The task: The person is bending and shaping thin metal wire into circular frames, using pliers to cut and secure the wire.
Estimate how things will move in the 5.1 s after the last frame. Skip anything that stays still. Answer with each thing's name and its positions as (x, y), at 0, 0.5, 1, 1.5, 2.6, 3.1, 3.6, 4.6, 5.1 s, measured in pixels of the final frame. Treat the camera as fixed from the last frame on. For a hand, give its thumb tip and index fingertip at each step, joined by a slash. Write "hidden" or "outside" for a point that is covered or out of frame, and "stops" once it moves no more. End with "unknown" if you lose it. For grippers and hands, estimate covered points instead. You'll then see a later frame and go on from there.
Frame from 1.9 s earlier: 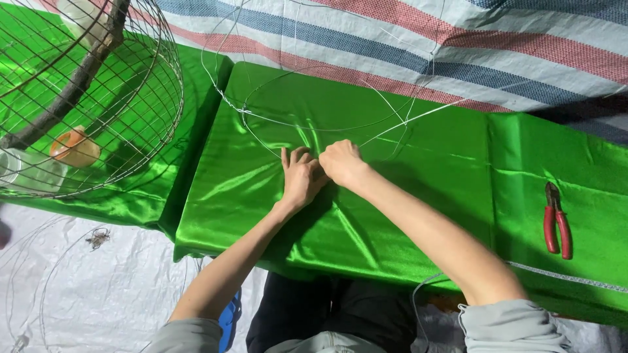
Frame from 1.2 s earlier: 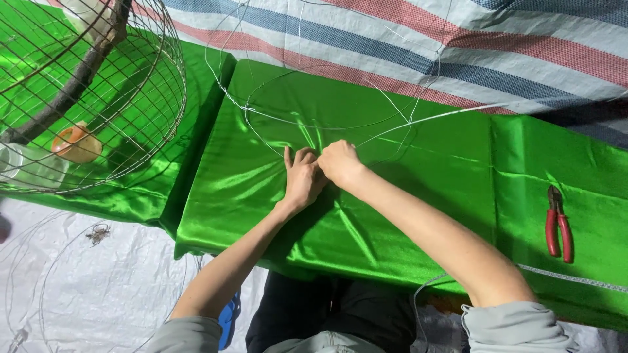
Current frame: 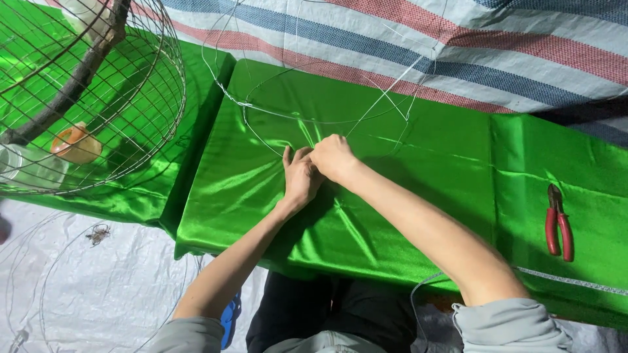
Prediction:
red-handled pliers: (557, 222) (557, 222) (557, 222) (557, 222) (558, 210) (576, 205) (436, 165) (371, 171) (366, 173)
long thin wire strand: (409, 69) (442, 95) (488, 82) (450, 56) (322, 55) (331, 60) (318, 53) (261, 52) (284, 51)
left hand: (328, 177)/(324, 172) (330, 175)/(327, 169) (325, 169)/(322, 158) (332, 174)/(327, 178) (330, 162)/(333, 161) (333, 159)/(334, 157) (330, 161)/(332, 162) stops
right hand: (323, 156)/(326, 160) (337, 146)/(343, 150) (332, 136)/(340, 144) (322, 141)/(328, 145) (544, 220)/(559, 236) (569, 220)/(578, 219) (441, 184)/(433, 164) (372, 189)/(369, 158) (361, 187)/(367, 162)

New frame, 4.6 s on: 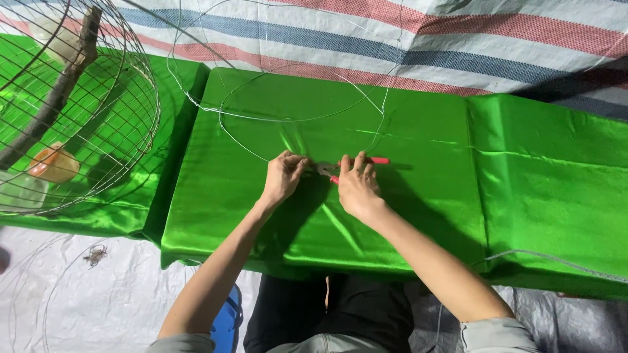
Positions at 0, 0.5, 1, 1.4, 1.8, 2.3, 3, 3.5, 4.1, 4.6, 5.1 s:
long thin wire strand: (224, 61) (247, 57) (261, 57) (261, 58) (224, 66) (293, 72) (249, 66) (278, 63) (249, 65) (292, 65) (291, 65)
left hand: (307, 163)/(310, 162) (305, 162)/(308, 164) (303, 161)/(308, 163) (302, 160)/(306, 163) (301, 159)/(304, 165) (301, 161)/(297, 165) stops
right hand: (351, 188)/(346, 157) (341, 187)/(345, 161) (337, 178)/(348, 163) (331, 180)/(346, 164) (328, 179)/(344, 159) (330, 179)/(345, 157) stops

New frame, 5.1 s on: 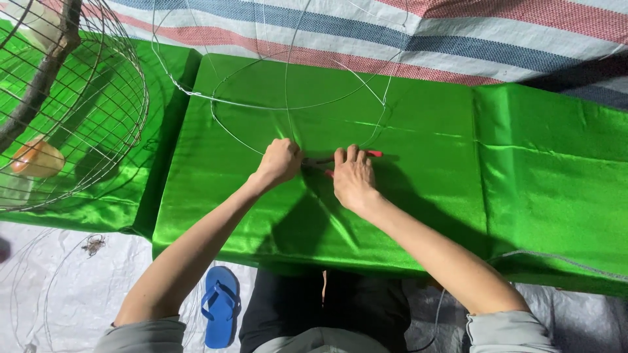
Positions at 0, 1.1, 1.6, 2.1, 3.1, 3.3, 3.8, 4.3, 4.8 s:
circular wire frame: (289, 78) (292, 78) (298, 79) (293, 76) (297, 76) (297, 76) (297, 74) (298, 68) (299, 67)
long thin wire strand: (289, 54) (286, 55) (264, 59) (284, 56) (272, 55) (272, 54) (275, 52) (281, 51) (283, 54)
left hand: (298, 153)/(296, 160) (300, 153)/(301, 159) (300, 155)/(297, 161) (294, 153)/(293, 159) (296, 152)/(295, 159) (297, 152)/(295, 159) (294, 151)/(297, 156) (294, 145)/(296, 152) (297, 143)/(301, 147)
right hand: (334, 174)/(343, 153) (338, 176)/(342, 159) (347, 177)/(348, 162) (336, 177)/(347, 160) (343, 172)/(347, 157) (346, 172)/(347, 156) (344, 173)/(347, 157) (349, 171)/(348, 154) (345, 168)/(348, 151)

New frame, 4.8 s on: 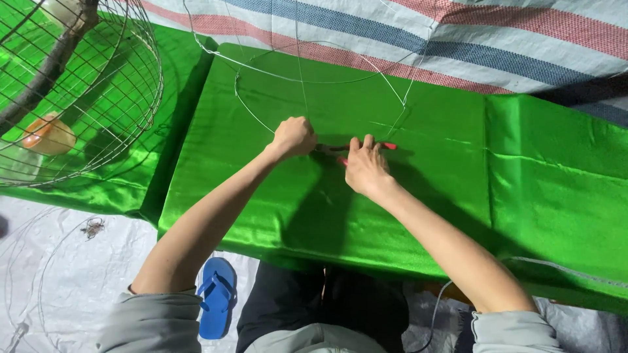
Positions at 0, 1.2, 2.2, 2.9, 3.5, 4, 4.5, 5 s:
long thin wire strand: (298, 47) (306, 44) (311, 47) (315, 45) (310, 46) (309, 46) (311, 45) (301, 45)
right hand: (353, 164)/(357, 147) (338, 161)/(355, 148) (351, 167)/(352, 151) (342, 164)/(351, 152) (349, 167)/(351, 153) stops

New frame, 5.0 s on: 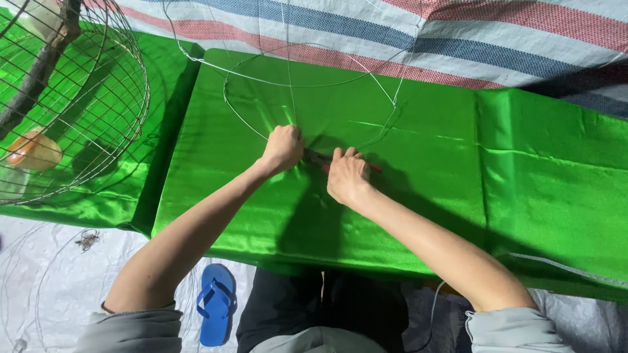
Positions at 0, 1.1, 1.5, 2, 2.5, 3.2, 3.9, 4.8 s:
red-handled pliers: (339, 163) (338, 165) (352, 156) (344, 155) stops
long thin wire strand: (289, 49) (287, 49) (287, 49) (269, 49) (270, 52) (267, 52) (273, 50) (274, 50)
right hand: (341, 174)/(344, 158) (340, 173)/(342, 158) (357, 167)/(357, 151) (347, 165)/(349, 151) (346, 163)/(346, 150) (346, 162)/(344, 150) (344, 158)/(342, 144) (348, 160)/(348, 146)

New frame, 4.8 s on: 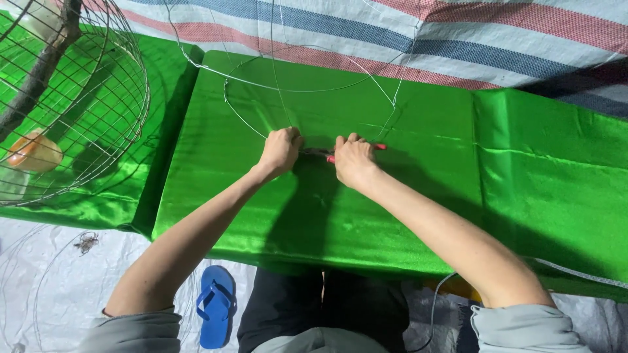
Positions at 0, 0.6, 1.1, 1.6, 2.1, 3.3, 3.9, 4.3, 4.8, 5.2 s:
long thin wire strand: (273, 51) (275, 51) (277, 51) (276, 52) (282, 53) (296, 52) (299, 51) (310, 54) (315, 54) (328, 59)

